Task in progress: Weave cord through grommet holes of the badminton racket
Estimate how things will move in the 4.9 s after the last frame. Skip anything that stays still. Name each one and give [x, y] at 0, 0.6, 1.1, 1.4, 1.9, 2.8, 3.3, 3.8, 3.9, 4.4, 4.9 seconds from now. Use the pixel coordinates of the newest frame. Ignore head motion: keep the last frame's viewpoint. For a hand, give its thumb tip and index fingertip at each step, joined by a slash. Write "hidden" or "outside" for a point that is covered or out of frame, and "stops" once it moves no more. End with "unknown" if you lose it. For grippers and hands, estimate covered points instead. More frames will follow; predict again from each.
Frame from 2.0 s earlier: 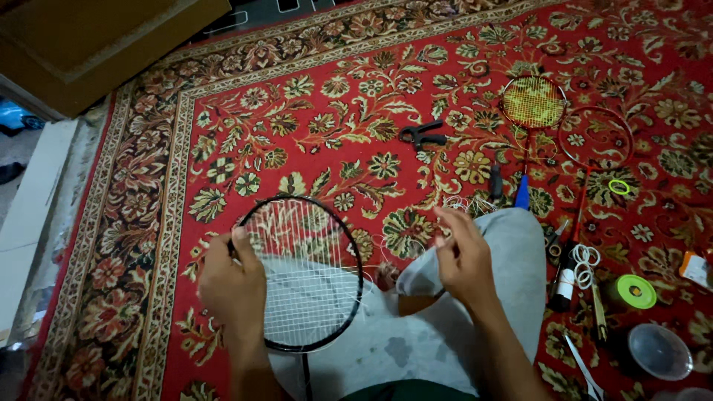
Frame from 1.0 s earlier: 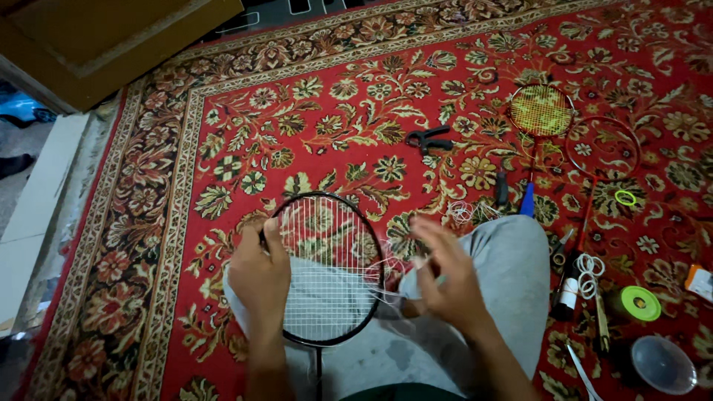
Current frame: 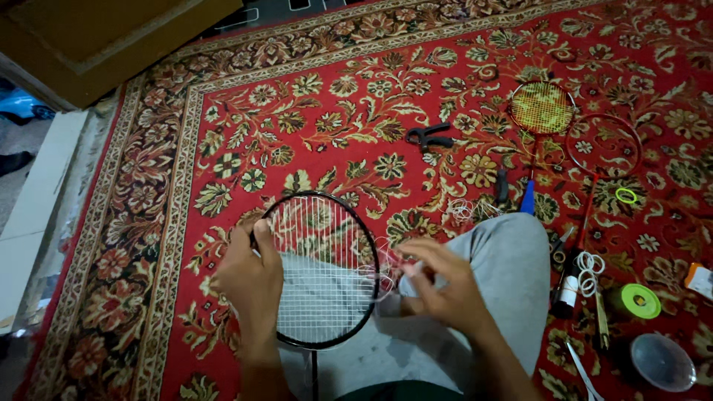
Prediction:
black badminton racket: [315, 272] [312, 271] [320, 273] [319, 272] [304, 268] [316, 286] stops
white racket cord: [388, 267] [401, 249] [390, 271] [389, 274] [397, 238] [383, 270] [396, 279] [401, 281] [392, 273] stops
left hand: [260, 225]/[261, 239] [257, 228]/[258, 241] [267, 228]/[266, 241] [267, 228]/[265, 239] [248, 227]/[249, 235] [378, 277]/[379, 270] [388, 291]/[386, 281] [389, 291]/[387, 294] [383, 284]/[383, 283] [374, 268]/[375, 265] [376, 269]/[374, 269]
right hand: [406, 270]/[398, 249] [447, 223]/[443, 215] [392, 281]/[385, 264] [396, 270]/[392, 262] [448, 201]/[449, 199] [383, 288]/[391, 296] [474, 239]/[467, 258] [441, 257]/[437, 257] [434, 262]/[430, 266] [396, 283]/[397, 288] [394, 285]/[393, 284]

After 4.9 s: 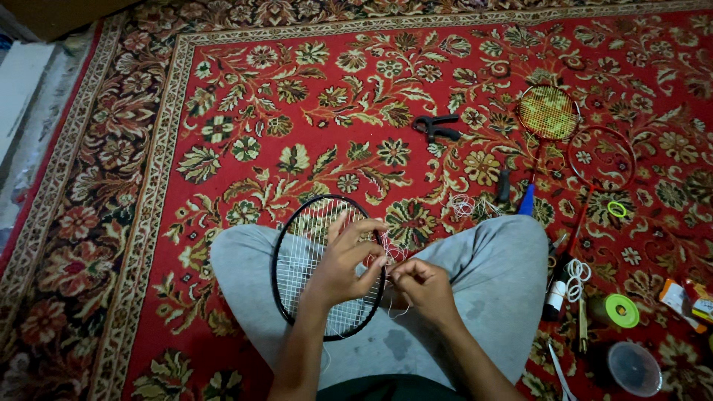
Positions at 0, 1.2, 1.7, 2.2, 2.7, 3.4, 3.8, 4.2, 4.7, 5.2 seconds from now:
left hand: [384, 259]/[382, 259] [344, 263]/[355, 258] [393, 284]/[393, 269] [383, 272]/[389, 264] [402, 281]/[407, 281] [390, 275]/[395, 267] [389, 277]/[392, 282] [395, 282]/[397, 279] [356, 261]/[361, 254] [306, 241]/[267, 224]
right hand: [394, 276]/[393, 274] [390, 277]/[395, 248] [403, 289]/[400, 280] [415, 277]/[416, 286] [411, 270]/[409, 274] [407, 281]/[403, 276] [405, 279]/[403, 272] [403, 277]/[403, 269] [399, 290]/[407, 309] [386, 285]/[394, 306]

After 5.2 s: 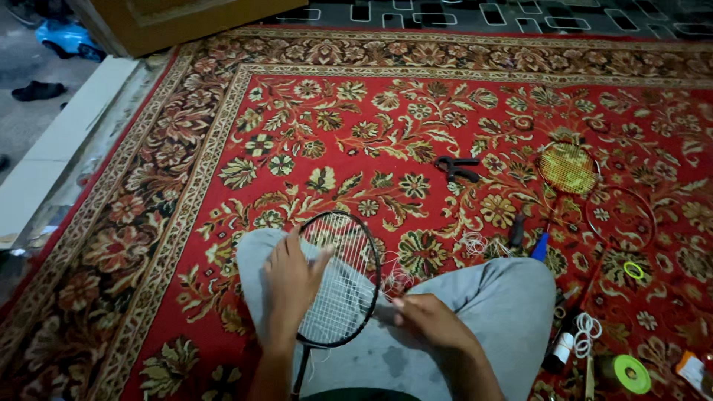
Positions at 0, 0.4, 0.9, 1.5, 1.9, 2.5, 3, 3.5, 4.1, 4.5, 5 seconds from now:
white racket cord: [392, 281] [402, 284] [423, 276] [416, 294] [415, 282] [420, 269] [452, 251] [435, 277] [447, 257] [442, 286] [439, 287]
left hand: [330, 247]/[297, 229] [320, 239]/[303, 239] [290, 231]/[288, 242] [416, 317]/[418, 279] [375, 305]/[378, 295] [395, 299]/[388, 271] [366, 235]/[367, 231] [368, 247]/[376, 249] [379, 254]/[386, 277] [475, 310]/[479, 288] [477, 312]/[469, 277]
right hand: [396, 301]/[401, 323] [403, 298]/[417, 307] [510, 262]/[523, 297] [428, 329]/[413, 345] [520, 266]/[516, 264] [523, 271]/[518, 266] [593, 284]/[590, 278] [566, 283]/[561, 279] [577, 281]/[576, 280] [474, 301]/[471, 288] [476, 305]/[470, 296]

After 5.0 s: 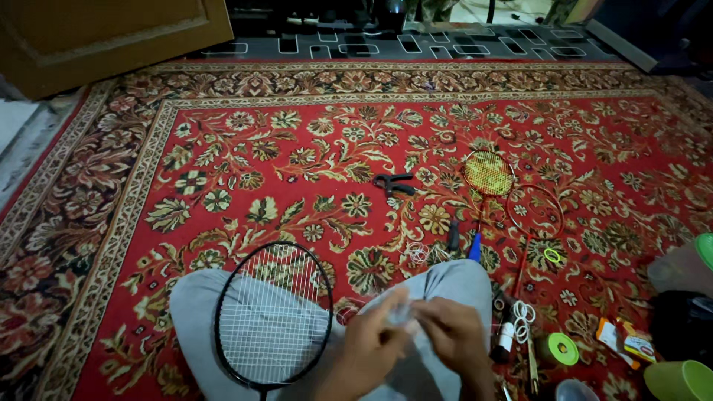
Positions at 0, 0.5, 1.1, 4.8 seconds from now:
white racket cord: [379, 305] [375, 300] [381, 313] [360, 289]
left hand: [414, 323]/[406, 290] [380, 306]/[370, 269] [378, 315]/[364, 276] [336, 357]/[339, 365]
right hand: [415, 316]/[409, 308] [433, 296]/[427, 289] [408, 310]/[401, 302] [327, 310]/[325, 295]

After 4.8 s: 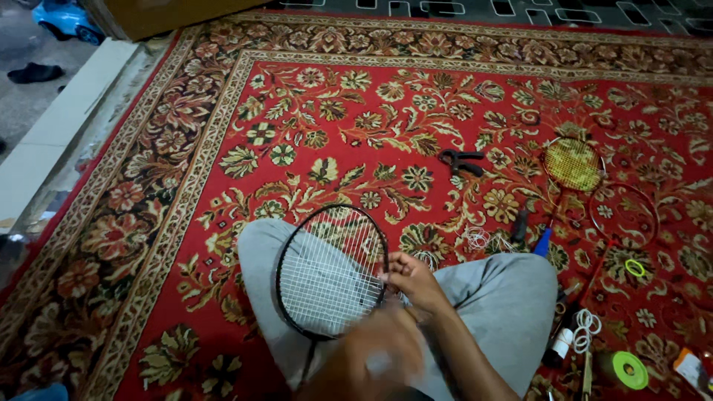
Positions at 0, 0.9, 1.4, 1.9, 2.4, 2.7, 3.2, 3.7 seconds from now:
black badminton racket: [332, 273] [365, 278] [386, 278] [393, 278] [404, 284] [413, 285] [424, 285] [435, 291]
left hand: [405, 328]/[404, 336] [335, 254]/[327, 230] [353, 252]/[346, 227] [366, 258]/[351, 219] [377, 266]/[366, 228] [382, 269]/[370, 229] [383, 273]/[373, 233] [388, 279]/[376, 237]
right hand: [383, 278]/[382, 264] [397, 279]/[398, 265] [410, 283]/[411, 265] [416, 277]/[418, 241] [427, 254]/[426, 228] [425, 249]/[426, 224] [424, 246]/[420, 225] [424, 248]/[417, 224]

